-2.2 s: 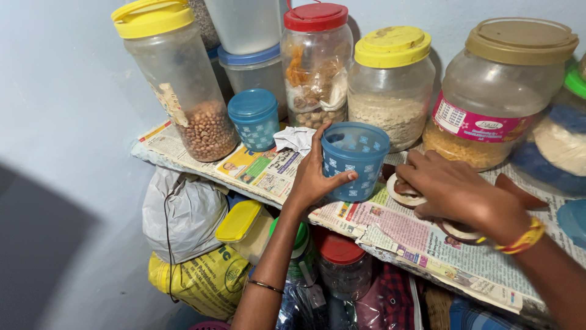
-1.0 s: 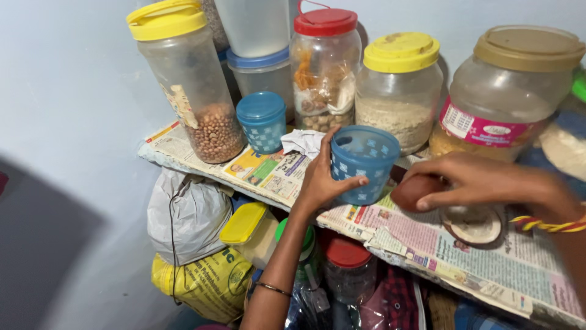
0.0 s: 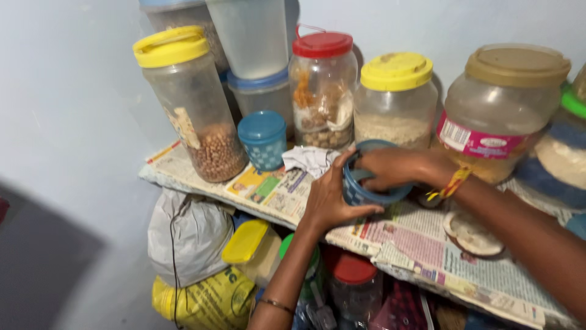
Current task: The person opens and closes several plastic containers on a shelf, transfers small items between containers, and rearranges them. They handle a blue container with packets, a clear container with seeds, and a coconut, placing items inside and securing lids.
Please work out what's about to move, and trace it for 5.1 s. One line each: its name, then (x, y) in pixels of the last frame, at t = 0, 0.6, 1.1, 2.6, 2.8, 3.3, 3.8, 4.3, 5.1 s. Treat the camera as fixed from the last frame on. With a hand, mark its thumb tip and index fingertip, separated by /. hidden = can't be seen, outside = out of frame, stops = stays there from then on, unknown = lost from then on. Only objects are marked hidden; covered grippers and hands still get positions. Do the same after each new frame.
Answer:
dark blue patterned container: (375, 176) (374, 174) (359, 169) stops
large dried coconut half: (473, 233) (473, 233) (473, 233) (480, 219) (484, 221) (490, 225) (495, 227) stops
curved dried coconut wedge: (529, 208) (529, 208) (529, 208) hidden hidden (517, 203) (459, 189) (450, 184) (453, 190)
small white coconut piece: hidden hidden outside (472, 211) (476, 217) (479, 223) (477, 227) (486, 223) (484, 211)
left hand: (381, 212)/(351, 146) (382, 203)/(345, 147) (372, 185)/(332, 144) (484, 251)/(465, 199) (487, 251)/(468, 200) (495, 241)/(468, 199) (475, 218)/(460, 163) (471, 210)/(443, 156) (467, 219)/(450, 162)
right hand: (365, 191)/(358, 179) outside outside (481, 214)/(481, 203) (474, 211)/(484, 202) (514, 215)/(521, 202) (485, 211)/(469, 190) (482, 227)/(483, 208) (487, 217)/(484, 200)

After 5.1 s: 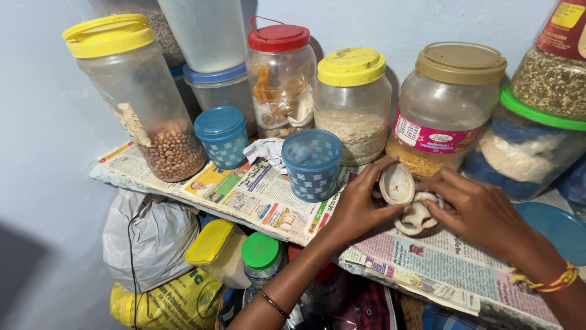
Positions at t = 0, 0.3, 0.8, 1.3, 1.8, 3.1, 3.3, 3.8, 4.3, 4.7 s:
curved dried coconut wedge: (396, 183) (394, 182) (404, 194) (397, 200) (408, 192) (408, 194) (409, 187) (322, 140) (303, 155) (305, 156)
small white coconut piece: (425, 202) (419, 210) (409, 190) (419, 191) (430, 193) (416, 194) (413, 196) hidden hidden hidden
left hand: (408, 210)/(393, 156) (407, 208)/(389, 155) (415, 219)/(409, 162) (414, 221)/(412, 162) (417, 219)/(413, 164) (407, 203)/(411, 169) (402, 202)/(408, 167) (281, 159)/(262, 141) (277, 160)/(269, 146) (281, 160)/(274, 147)
right hand: (428, 208)/(426, 191) (428, 209)/(420, 195) (421, 207)/(418, 188) (411, 220)/(402, 201) (438, 199)/(437, 187) (417, 203)/(422, 170) (418, 198)/(415, 162) (329, 153)/(324, 125) (305, 156)/(289, 141) (301, 162)/(298, 153)

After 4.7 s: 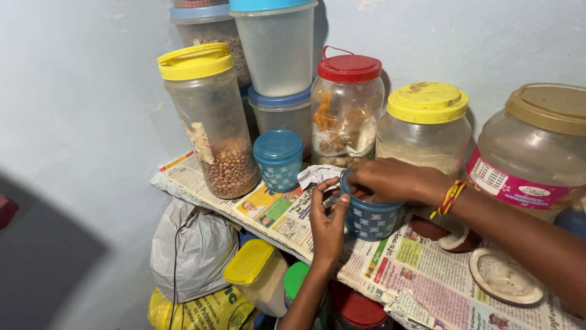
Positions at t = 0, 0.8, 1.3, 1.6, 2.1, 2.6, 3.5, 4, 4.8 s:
small dried coconut half: (459, 237) (459, 237) (458, 225) (459, 229) (472, 225) (475, 222) (459, 211) (375, 184) (372, 193)
flat brown coconut piece: (428, 228) (428, 228) (439, 223) (439, 221) (446, 219) (448, 216) (442, 210) hidden hidden
left hand: (346, 197)/(337, 181) (351, 196)/(342, 183) (442, 254)/(460, 244) (436, 241)/(439, 230) (461, 233)/(452, 213) (465, 229)/(450, 206) (434, 229)/(425, 182) (325, 188)/(312, 172) (341, 194)/(338, 177)
right hand: (364, 200)/(362, 190) (355, 196)/(353, 196) (461, 235)/(456, 191) (462, 252)/(453, 206) (465, 248)/(467, 201) (465, 249)/(475, 196) (455, 241)/(448, 199) (383, 190)/(361, 163) (377, 202)/(354, 193)

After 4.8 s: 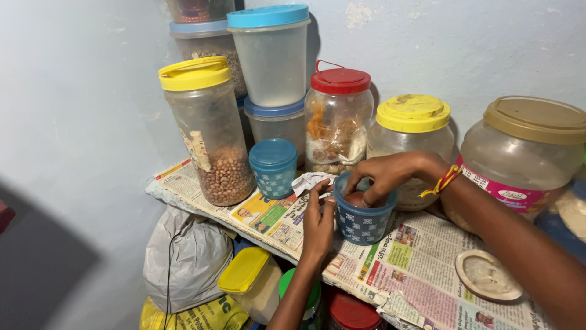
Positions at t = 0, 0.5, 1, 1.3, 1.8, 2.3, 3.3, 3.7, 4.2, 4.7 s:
dark blue patterned container: (363, 211) (367, 212) (364, 206) (386, 231) (391, 238) (392, 240) (440, 261) (455, 269) (447, 278) (446, 274)
dark blue round lid: outside outside outside outside outside outside outside (572, 288) (474, 256) (471, 254)
large dried coconut half: (488, 275) (488, 275) (477, 270) (475, 223) (389, 220) (396, 225) (437, 245) (455, 253) hidden hidden
small dried coconut half: (361, 197) (362, 199) (361, 202) (379, 224) hidden hidden hidden hidden hidden hidden
left hand: (331, 199)/(328, 182) (334, 206)/(336, 181) (379, 228)/(326, 171) (388, 255)/(354, 180) (390, 258)/(360, 180) (392, 262)/(358, 181) (440, 285)/(418, 204) (448, 290)/(425, 205) (445, 287)/(426, 207) (445, 284)/(430, 210)
right hand: (365, 205)/(344, 197) (359, 204)/(343, 195) (481, 303)/(453, 247) (459, 257)/(477, 207) (403, 232)/(398, 205) (407, 234)/(401, 219) outside (534, 318)/(520, 226) (446, 275)/(427, 222) (456, 302)/(432, 231)

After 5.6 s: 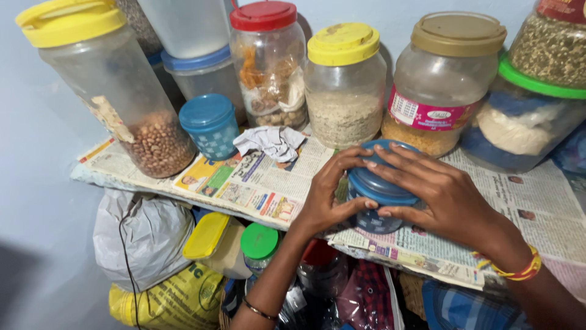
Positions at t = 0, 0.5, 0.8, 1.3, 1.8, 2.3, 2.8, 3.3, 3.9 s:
dark blue patterned container: (380, 202) (385, 215) (385, 208) (383, 212) (403, 217) (414, 221) (419, 220) outside outside
dark blue round lid: (386, 172) (393, 187) (392, 178) (389, 180) (409, 184) (417, 188) (426, 187) outside outside
left hand: (376, 205)/(366, 165) (384, 219)/(376, 166) (386, 211)/(382, 178) (384, 215)/(373, 175) (404, 223)/(369, 153) (414, 237)/(366, 163) (421, 236)/(378, 153) outside/(557, 139) outside
right hand: (383, 220)/(372, 162) (393, 230)/(388, 160) (391, 222)/(387, 160) (392, 224)/(395, 163) (481, 252)/(503, 191) (389, 178)/(385, 77) (452, 219)/(451, 158) outside outside

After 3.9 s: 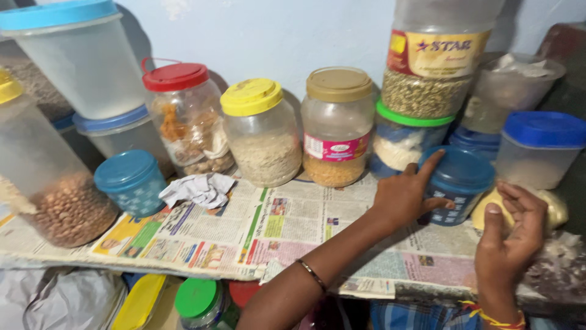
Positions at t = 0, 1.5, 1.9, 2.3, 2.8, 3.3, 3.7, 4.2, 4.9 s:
dark blue patterned container: (453, 194) (437, 196) stops
light blue patterned container: (136, 193) (146, 190) (302, 237) (302, 235) (307, 233) (306, 235) (304, 238) (302, 238) (301, 203)
light blue round lid: (125, 171) (140, 166) (305, 207) (304, 217) (307, 216) (306, 218) (304, 216) (299, 211) (363, 186)
left hand: (454, 209)/(438, 147) (170, 193)/(111, 178) (295, 244)/(280, 179) (304, 258)/(276, 177) (315, 260)/(287, 185) (318, 262)/(288, 186) (314, 257)/(285, 186) (314, 260)/(284, 186) (299, 247)/(277, 169)

